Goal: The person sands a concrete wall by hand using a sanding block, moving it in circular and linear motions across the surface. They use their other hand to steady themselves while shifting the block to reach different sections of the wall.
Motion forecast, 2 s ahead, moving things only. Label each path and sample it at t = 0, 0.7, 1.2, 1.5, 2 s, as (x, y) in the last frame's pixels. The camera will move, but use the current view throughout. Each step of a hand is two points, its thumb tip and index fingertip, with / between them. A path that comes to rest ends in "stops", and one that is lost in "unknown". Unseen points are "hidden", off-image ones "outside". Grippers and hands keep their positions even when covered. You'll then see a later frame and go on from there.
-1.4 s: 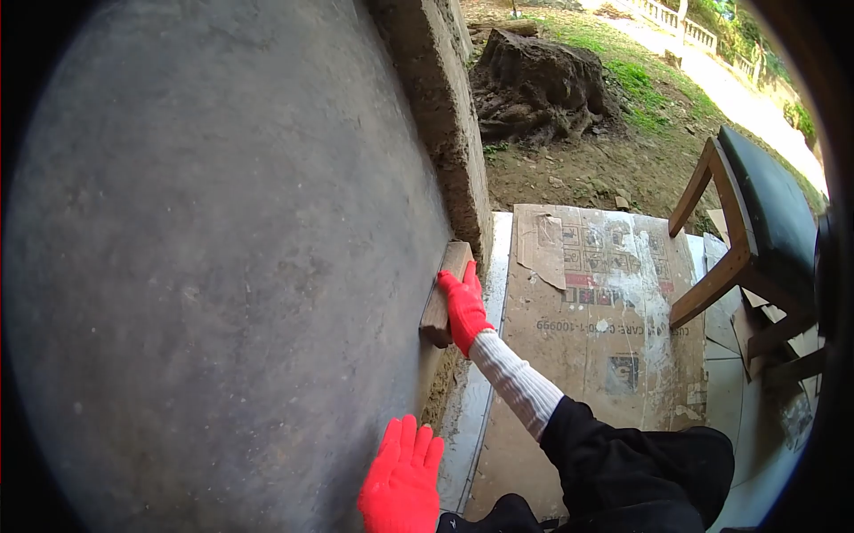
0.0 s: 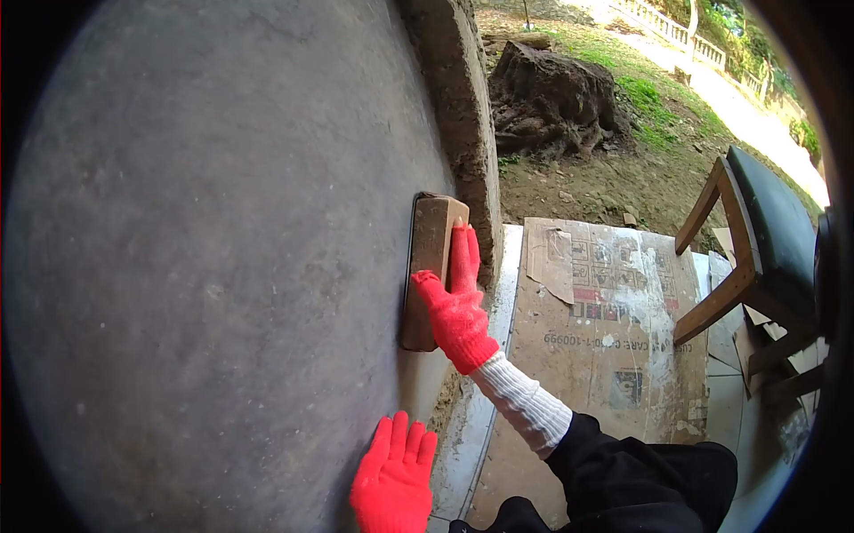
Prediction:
wooden sanding block: (432, 266) (451, 331) (420, 367) (393, 443) (414, 415)
left hand: (368, 452)/(389, 422) (378, 459)/(372, 418) outside outside (297, 532)/outside
right hand: (426, 271)/(467, 225) (440, 312)/(478, 292) (392, 413)/(431, 351) (389, 466)/(395, 441) (386, 450)/(424, 409)

